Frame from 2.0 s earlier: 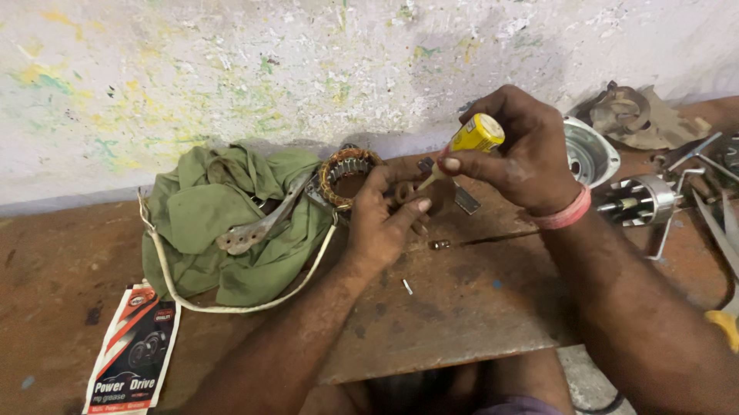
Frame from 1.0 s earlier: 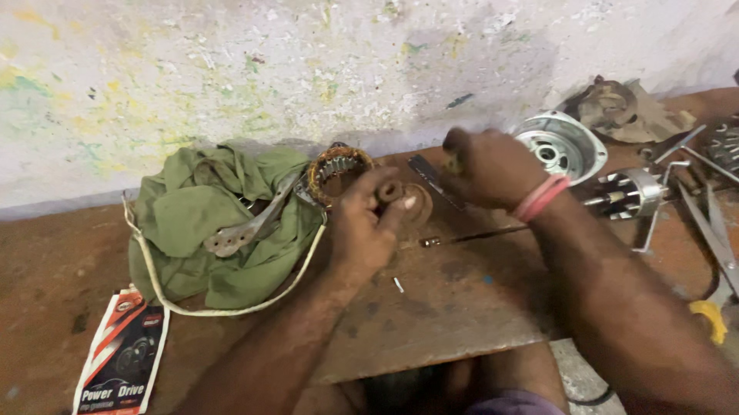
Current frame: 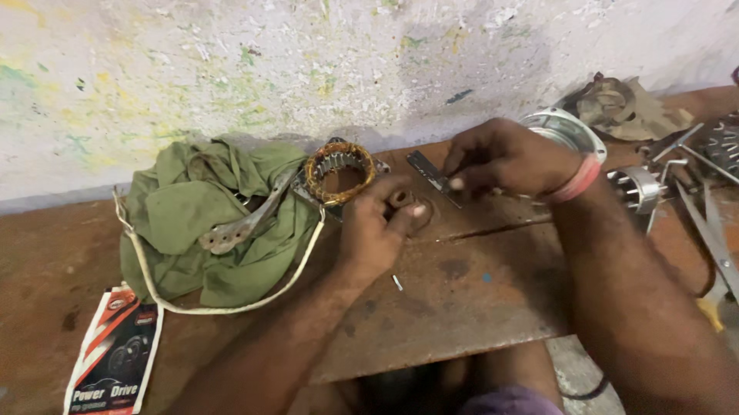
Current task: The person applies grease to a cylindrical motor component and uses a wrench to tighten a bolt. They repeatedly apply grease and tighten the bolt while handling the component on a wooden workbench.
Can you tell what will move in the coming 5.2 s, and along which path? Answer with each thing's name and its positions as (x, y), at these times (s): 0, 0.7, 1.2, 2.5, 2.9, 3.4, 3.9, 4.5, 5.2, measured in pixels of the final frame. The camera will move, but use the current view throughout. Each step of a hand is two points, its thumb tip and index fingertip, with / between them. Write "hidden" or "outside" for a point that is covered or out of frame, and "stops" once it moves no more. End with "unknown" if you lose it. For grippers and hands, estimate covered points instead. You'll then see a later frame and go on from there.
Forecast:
small metal bolt: (446, 184) (436, 186) (428, 192) (430, 195) (429, 195) (431, 194) (431, 193) hidden hidden
right hand: (456, 183)/(450, 180) (445, 192)/(446, 186) (438, 199)/(440, 194) (438, 188)/(445, 193) (436, 186)/(437, 188) (435, 179)/(431, 188) (435, 181)/(442, 187) (430, 178)/(429, 187) (434, 186)/(436, 184)

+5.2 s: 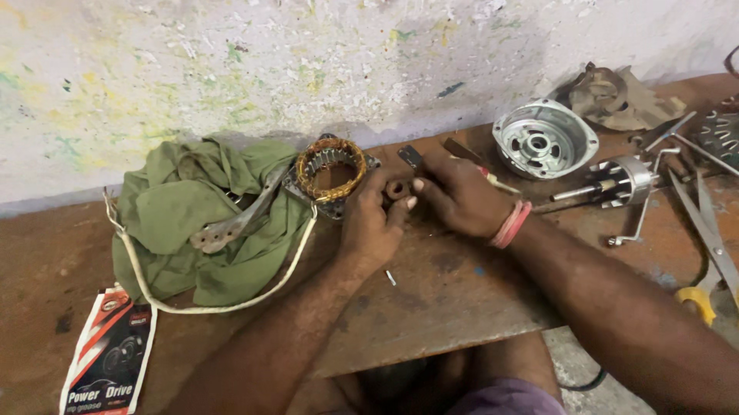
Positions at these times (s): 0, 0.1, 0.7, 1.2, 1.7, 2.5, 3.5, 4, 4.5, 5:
left hand: (408, 200)/(404, 174) (409, 200)/(405, 173) (407, 199)/(403, 175) (404, 199)/(402, 176) (406, 200)/(401, 174) (406, 200)/(404, 173) (403, 199)/(402, 175) (400, 198)/(398, 172) (406, 209)/(405, 175) (397, 194)/(397, 145)
right hand: (418, 178)/(421, 177) (415, 175)/(414, 177) (419, 190)/(420, 185) (416, 187)/(414, 184) (416, 186)/(413, 185) (416, 190)/(416, 184) (413, 180)/(417, 182) (412, 179)/(416, 181) (413, 178)/(407, 191) (415, 175)/(413, 192)

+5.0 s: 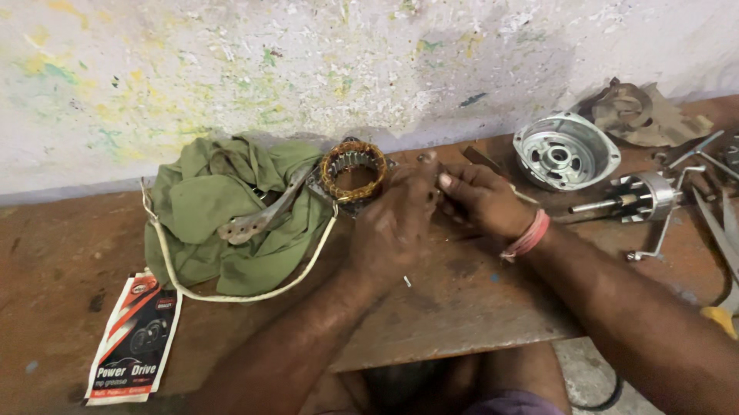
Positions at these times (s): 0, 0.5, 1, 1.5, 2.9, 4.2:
rusty cylindrical pulley hub: (433, 197) (422, 190) (425, 199) (419, 200) stops
offset ring wrench: (670, 213) (670, 213) (670, 213) (670, 213) (556, 132) (476, 221)
left hand: (423, 198)/(427, 150) (430, 200)/(400, 137) (432, 210)/(404, 144) (427, 210)/(412, 153) (427, 205)/(425, 186) (414, 216)/(429, 188)
right hand: (440, 180)/(437, 197) (444, 178)/(434, 184) (441, 176)/(447, 199) (499, 144)/(500, 150) (506, 136)/(498, 136) (451, 221)/(456, 204)

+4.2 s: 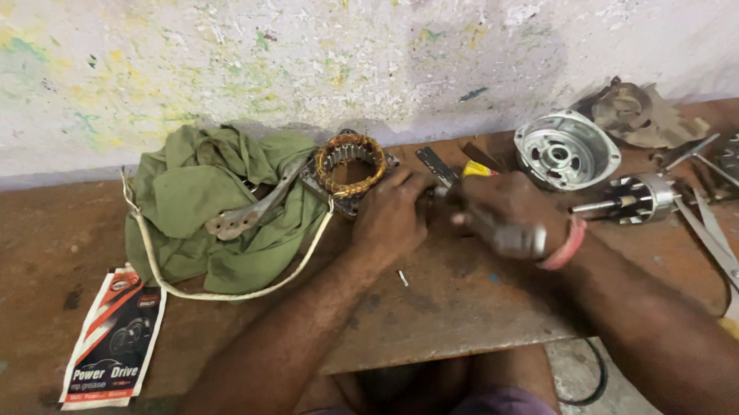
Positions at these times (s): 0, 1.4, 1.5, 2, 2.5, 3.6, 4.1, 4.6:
offset ring wrench: (485, 219) (492, 227) (495, 228) (448, 266) (478, 252) (470, 213) (441, 261) (525, 146)
left hand: (416, 212)/(432, 183) (410, 199)/(421, 172) (411, 195)/(420, 176) (420, 197)/(425, 178) (427, 219)/(432, 183) (411, 207)/(423, 172) (411, 192)/(420, 177) (433, 210)/(417, 184)
right hand: (457, 218)/(462, 201) (461, 207)/(460, 199) (458, 204)/(460, 198) (457, 250)/(447, 230) (464, 284)/(447, 229) (442, 198)/(444, 187) (443, 254)/(444, 231) (480, 158)/(471, 174)

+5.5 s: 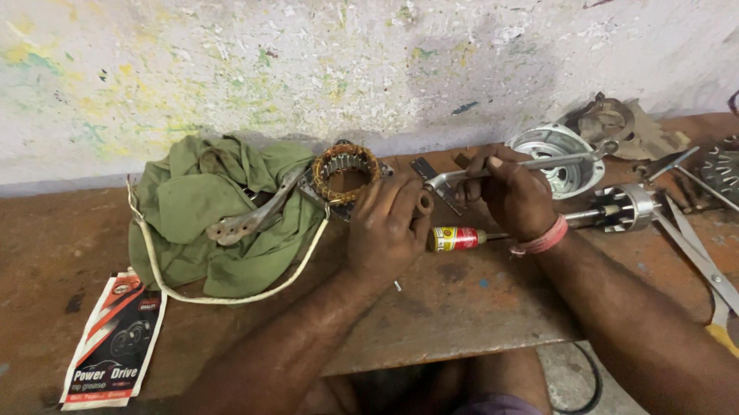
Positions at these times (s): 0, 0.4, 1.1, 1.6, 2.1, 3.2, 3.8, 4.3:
offset ring wrench: (522, 166) (520, 189) (512, 196) (464, 119) (484, 133) (480, 225) (493, 148) (486, 135)
left hand: (420, 211)/(417, 184) (433, 212)/(424, 187) (427, 220)/(430, 198) (429, 211)/(426, 194) (428, 214)/(424, 191) (432, 214)/(442, 196) (433, 217)/(436, 204) (429, 214)/(436, 194)
right hand: (498, 158)/(477, 174) (474, 187)/(472, 199) (460, 173)/(464, 182) (432, 109)/(445, 137) (460, 124)/(458, 142) (448, 202)/(454, 219) (464, 130)/(460, 177) (455, 163)/(456, 168)

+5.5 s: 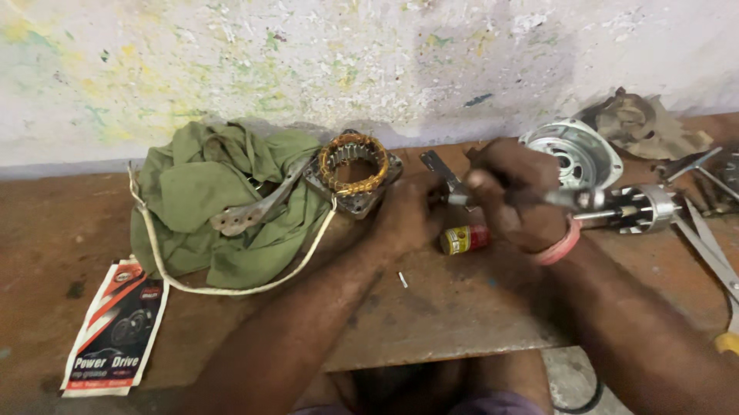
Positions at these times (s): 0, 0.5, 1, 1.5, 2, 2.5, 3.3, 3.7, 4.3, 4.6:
offset ring wrench: (523, 197) (486, 117) (500, 132) (534, 174) (520, 187) (493, 113) (503, 155) (508, 144) (499, 191) (516, 135)
left hand: (441, 205)/(444, 191) (446, 204)/(442, 191) (448, 208)/(446, 191) (443, 203)/(446, 183) (440, 205)/(449, 182) (446, 199)/(446, 186) (442, 197)/(445, 177) (443, 205)/(443, 186) (443, 204)/(451, 174) (442, 203)/(444, 181)
right hand: (473, 170)/(478, 177) (460, 84)/(468, 110) (475, 144)/(473, 161) (495, 188)/(491, 185) (479, 198)/(478, 200) (492, 113)/(479, 144) (472, 174)/(477, 168) (481, 163)/(472, 174) (477, 168)/(470, 177) (484, 175)/(471, 173)

